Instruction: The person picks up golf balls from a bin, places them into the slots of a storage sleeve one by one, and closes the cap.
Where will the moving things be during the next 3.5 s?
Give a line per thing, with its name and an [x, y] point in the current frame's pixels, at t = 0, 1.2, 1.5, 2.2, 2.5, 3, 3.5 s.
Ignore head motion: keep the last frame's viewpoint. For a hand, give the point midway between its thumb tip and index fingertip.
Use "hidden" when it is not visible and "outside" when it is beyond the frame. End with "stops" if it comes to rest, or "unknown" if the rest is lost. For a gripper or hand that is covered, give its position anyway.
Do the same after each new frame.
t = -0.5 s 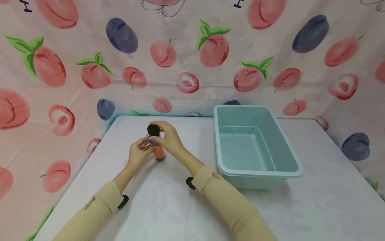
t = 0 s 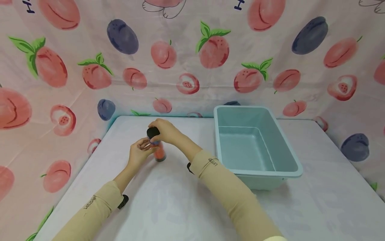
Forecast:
right hand: [151, 134] [154, 139] [154, 139] [154, 139] [155, 139] [159, 134] [168, 139]

